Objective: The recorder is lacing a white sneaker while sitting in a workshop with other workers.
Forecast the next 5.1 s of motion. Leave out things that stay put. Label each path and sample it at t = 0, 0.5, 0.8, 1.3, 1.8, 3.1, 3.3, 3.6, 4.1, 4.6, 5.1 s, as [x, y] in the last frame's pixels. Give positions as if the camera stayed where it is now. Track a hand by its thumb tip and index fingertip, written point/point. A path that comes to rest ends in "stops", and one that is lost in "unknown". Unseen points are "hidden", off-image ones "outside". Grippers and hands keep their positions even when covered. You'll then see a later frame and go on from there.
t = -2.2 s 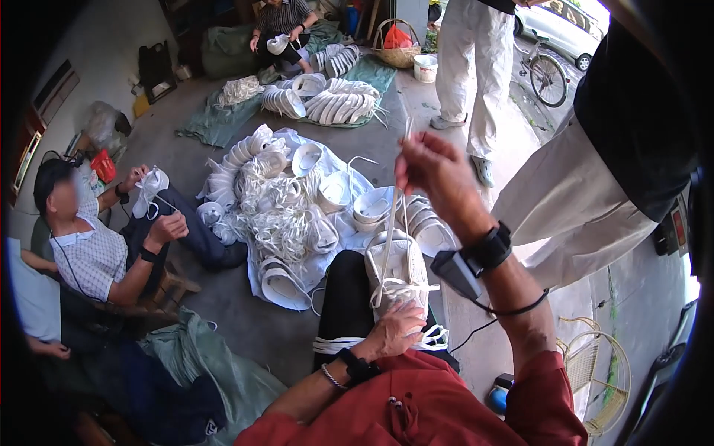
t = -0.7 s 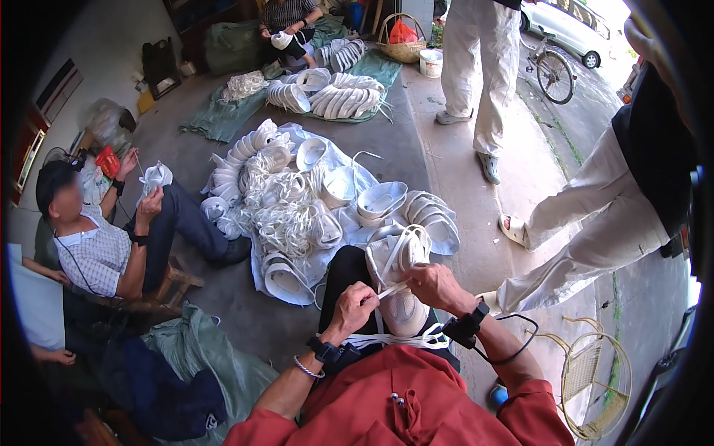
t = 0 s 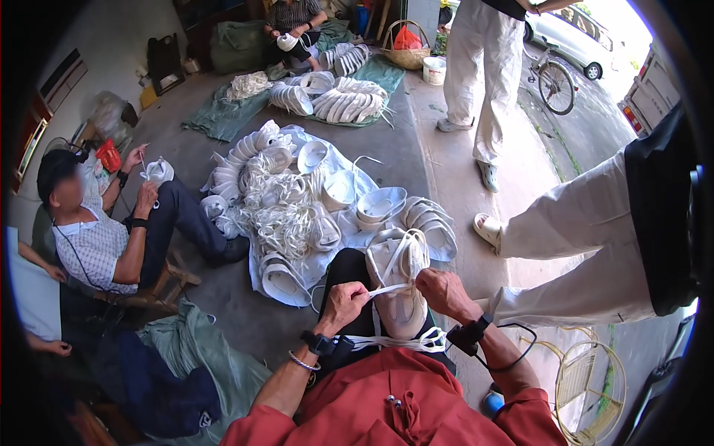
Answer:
white shoelace: [394, 285] [390, 287] [390, 288] [391, 285] [402, 276] [397, 281] [397, 282] [405, 277] [409, 275] [399, 282] [413, 271]
left hand: [368, 294]/[365, 296] [374, 297]/[370, 289] [389, 294]/[381, 287] [381, 287]/[381, 283] [384, 288]/[382, 279] [386, 291]/[378, 285] [388, 287]/[379, 284] [382, 283]/[377, 281] [378, 285]/[381, 275] [384, 283]/[387, 273] [400, 265]/[392, 259]
right hand: [420, 283]/[422, 283] [395, 275]/[388, 268] [393, 278]/[392, 272] [398, 277]/[394, 268] [418, 273]/[416, 267] [406, 273]/[410, 269] [405, 273]/[410, 268] [424, 267]/[428, 262] [444, 267]/[450, 262] [412, 286]/[409, 280] [425, 285]/[426, 281]

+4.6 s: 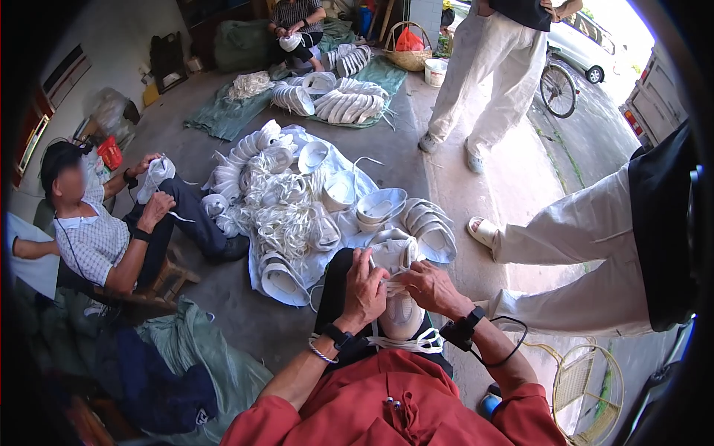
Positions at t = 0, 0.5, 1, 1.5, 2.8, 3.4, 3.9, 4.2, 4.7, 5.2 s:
white shoelace: [397, 283] [411, 273] [412, 278] [402, 271] [355, 262] [400, 261] [457, 259] [489, 287] [506, 336] [386, 273]
left hand: [382, 284]/[385, 275] [399, 266]/[391, 260] [399, 269]/[394, 264] [383, 262]/[379, 255] [293, 245]/[294, 247] [380, 287]/[375, 278] [391, 287]/[373, 278] [399, 288]/[378, 277] [449, 328]/[452, 308] [368, 280]/[381, 292]
right hand: [410, 288]/[407, 282] [423, 287]/[424, 283] [420, 290]/[422, 285] [413, 284]/[417, 278] [410, 278]/[412, 277] [463, 239]/[454, 235] [635, 257]/[637, 244] unknown

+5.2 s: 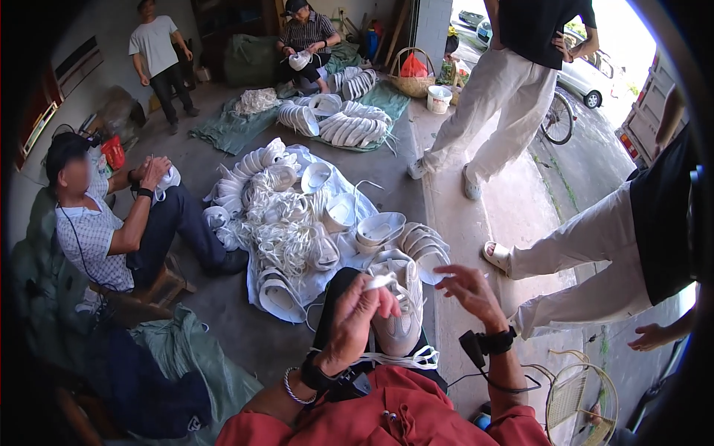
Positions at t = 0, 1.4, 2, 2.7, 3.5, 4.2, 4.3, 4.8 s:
white shoelace: [388, 284] [392, 300] [390, 297] [402, 304] [395, 302] [389, 307] stops
left hand: [372, 290]/[384, 302] [225, 316]/[227, 314] [182, 308]/[184, 312] [351, 294]/[357, 297] [370, 298]/[368, 300] [371, 299]/[365, 297] [370, 300]/[364, 286] [363, 303]/[370, 289]
right hand: [445, 284]/[437, 274] [523, 252]/[521, 247] [569, 240]/[567, 233] [572, 330]/[571, 329] [423, 292]/[422, 291] [404, 294]/[405, 286] [407, 292]/[406, 283] [401, 285]/[398, 270]

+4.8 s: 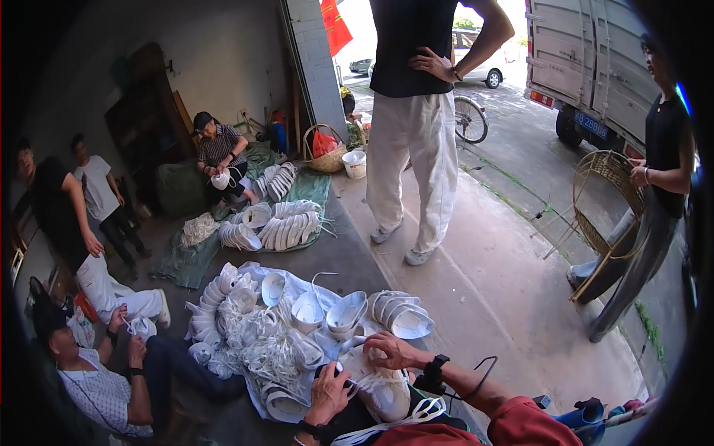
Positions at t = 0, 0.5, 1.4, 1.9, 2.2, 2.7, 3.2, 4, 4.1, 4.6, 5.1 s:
white shoelace: [371, 381] [368, 385] [372, 382] [374, 379] [340, 394] [337, 394] [351, 390] [369, 380] stops
left hand: [349, 389]/[349, 376] [349, 390]/[346, 381] [351, 388]/[351, 381] [373, 377]/[369, 374] [405, 377]/[398, 377] [386, 364]/[383, 364] [329, 399]/[330, 401] [351, 379]/[350, 377] [355, 375]/[354, 372] [357, 378]/[354, 377] [358, 377]/[357, 377]
right hand: [374, 361]/[366, 350] [382, 369]/[364, 357] [382, 370]/[374, 365] [384, 370]/[378, 365] [386, 370]/[379, 364] [388, 371]/[382, 367] [374, 368]/[370, 363] [383, 357]/[381, 356] [381, 361]/[381, 359] [378, 362]/[373, 358] [375, 366]/[375, 363]

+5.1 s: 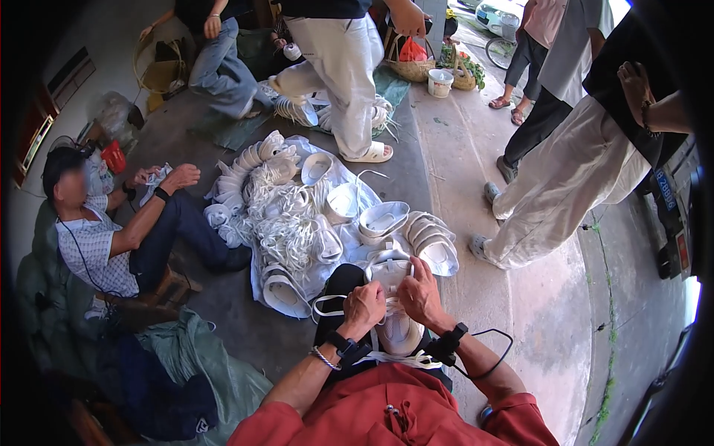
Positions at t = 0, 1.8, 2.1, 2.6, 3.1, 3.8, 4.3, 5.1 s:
white shoelace: [389, 304] [358, 306] [342, 308] [355, 307] [348, 305] [343, 306] [389, 299] [401, 307]
left hand: [381, 292]/[378, 291] [336, 309]/[334, 307] [368, 334]/[375, 326] [351, 307]/[356, 303] [406, 326]/[404, 319] [406, 332]/[399, 322] [375, 307]/[376, 305] [375, 295]/[375, 292]
right hand: [403, 287]/[405, 284] [386, 290]/[384, 283] [367, 304]/[361, 293] [383, 292]/[384, 286] [383, 291]/[383, 285] [370, 299]/[370, 293] [431, 264]/[426, 270] [444, 320]/[438, 323]

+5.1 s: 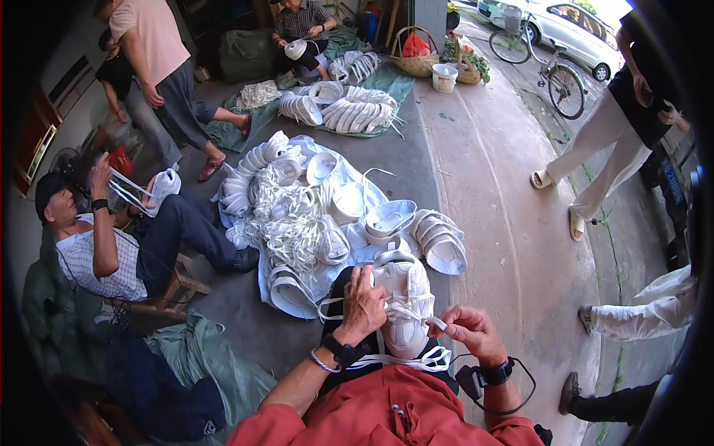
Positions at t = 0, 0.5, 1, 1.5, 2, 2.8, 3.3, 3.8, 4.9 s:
white shoelace: [406, 312] [340, 317] [399, 307] [400, 306] [400, 307] [408, 296] [405, 295] [401, 298] [381, 297]
left hand: [380, 299]/[380, 296] [403, 320]/[399, 304] [384, 298]/[383, 292] [385, 297]/[385, 290] [387, 295]/[384, 291] [368, 299]/[363, 296] [287, 300]/[282, 300] [384, 307]/[376, 307] [384, 307]/[384, 314]
right hand: [449, 328]/[443, 331] [374, 314]/[367, 310] [407, 292]/[408, 287] [410, 293]/[412, 287] [403, 297]/[408, 289] [492, 262]/[492, 260] [564, 272]/[565, 271] [453, 287]/[451, 284] [415, 304]/[414, 308]

